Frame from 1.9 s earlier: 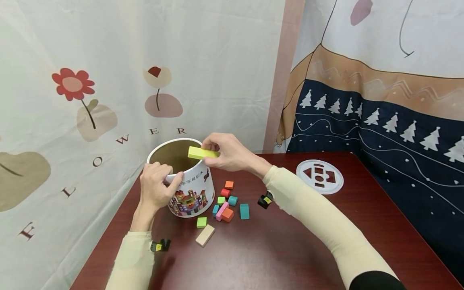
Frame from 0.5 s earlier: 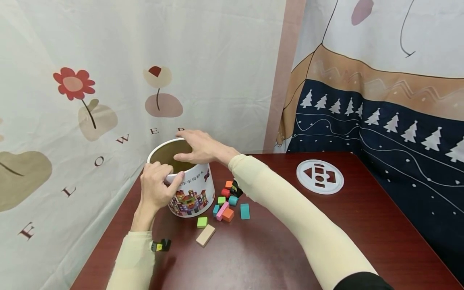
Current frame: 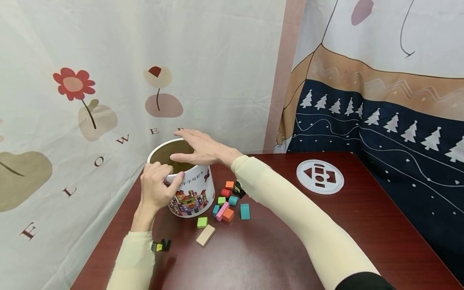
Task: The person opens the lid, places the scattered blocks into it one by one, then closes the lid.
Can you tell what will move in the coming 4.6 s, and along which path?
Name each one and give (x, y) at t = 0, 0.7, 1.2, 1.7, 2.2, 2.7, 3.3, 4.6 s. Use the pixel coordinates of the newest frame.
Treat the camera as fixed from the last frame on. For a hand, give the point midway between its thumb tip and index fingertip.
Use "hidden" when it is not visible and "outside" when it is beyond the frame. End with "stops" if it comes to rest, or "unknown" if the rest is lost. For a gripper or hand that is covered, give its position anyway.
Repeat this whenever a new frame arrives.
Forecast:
orange cube block: (228, 215) (228, 215) (228, 215) (228, 215) (228, 215) (228, 213) (229, 213) (231, 180)
right hand: (167, 145) (180, 156) (204, 177) (215, 200) (219, 213) (220, 217) (221, 217) (221, 184)

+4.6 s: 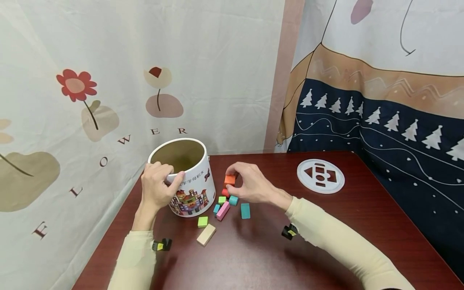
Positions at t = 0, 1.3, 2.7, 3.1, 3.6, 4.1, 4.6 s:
orange cube block: (230, 180) (193, 145) hidden hidden hidden hidden hidden
right hand: (220, 184) (184, 145) (168, 142) (173, 145) (197, 163) (222, 188) (235, 204)

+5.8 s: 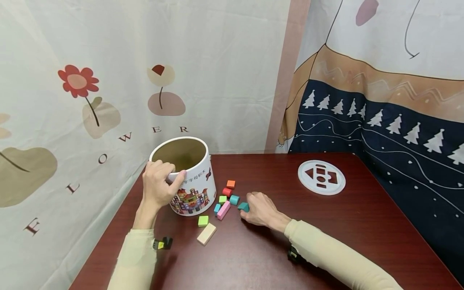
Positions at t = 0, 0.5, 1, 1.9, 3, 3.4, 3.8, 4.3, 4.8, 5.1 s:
flat teal rectangular block: (244, 206) (245, 207) (243, 192) (228, 146) (184, 139) (182, 147) hidden hidden hidden hidden
right hand: (241, 211) (241, 211) (237, 196) (222, 149) (178, 144) (176, 146) (172, 139) (172, 140) (185, 148) (198, 161)

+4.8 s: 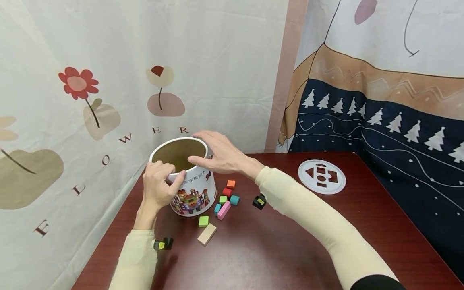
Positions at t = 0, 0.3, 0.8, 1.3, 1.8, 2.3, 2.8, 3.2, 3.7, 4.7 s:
teal cylinder block: (235, 200) (235, 200) (235, 200) (235, 200) (234, 199) (235, 200) (236, 201) (236, 201) (236, 183) (215, 147)
right hand: (184, 148) (197, 161) (217, 184) (227, 198) (226, 201) (227, 203) (226, 204) (226, 203) (227, 185) (206, 149)

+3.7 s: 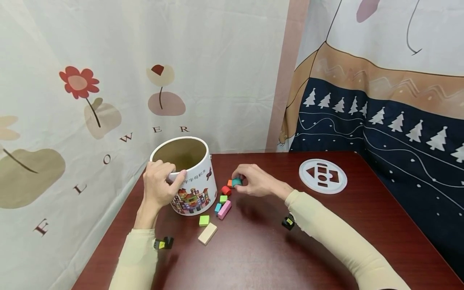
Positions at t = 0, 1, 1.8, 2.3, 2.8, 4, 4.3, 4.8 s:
teal cylinder block: (237, 183) (216, 147) (188, 145) hidden hidden hidden hidden hidden
right hand: (228, 184) (207, 149) (179, 146) (176, 145) (173, 138) (207, 173) (212, 191) (217, 206)

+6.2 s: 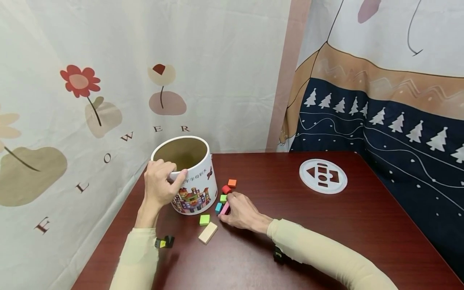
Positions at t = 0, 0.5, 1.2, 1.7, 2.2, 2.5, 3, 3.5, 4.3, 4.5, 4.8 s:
long pink block: (225, 208) (229, 199) (221, 158) (200, 141) (190, 144) (190, 145) hidden hidden hidden hidden hidden
right hand: (217, 212) (221, 199) (213, 159) (190, 142) (180, 147) (180, 148) (177, 142) (179, 145) (209, 173) (214, 187) (214, 201)

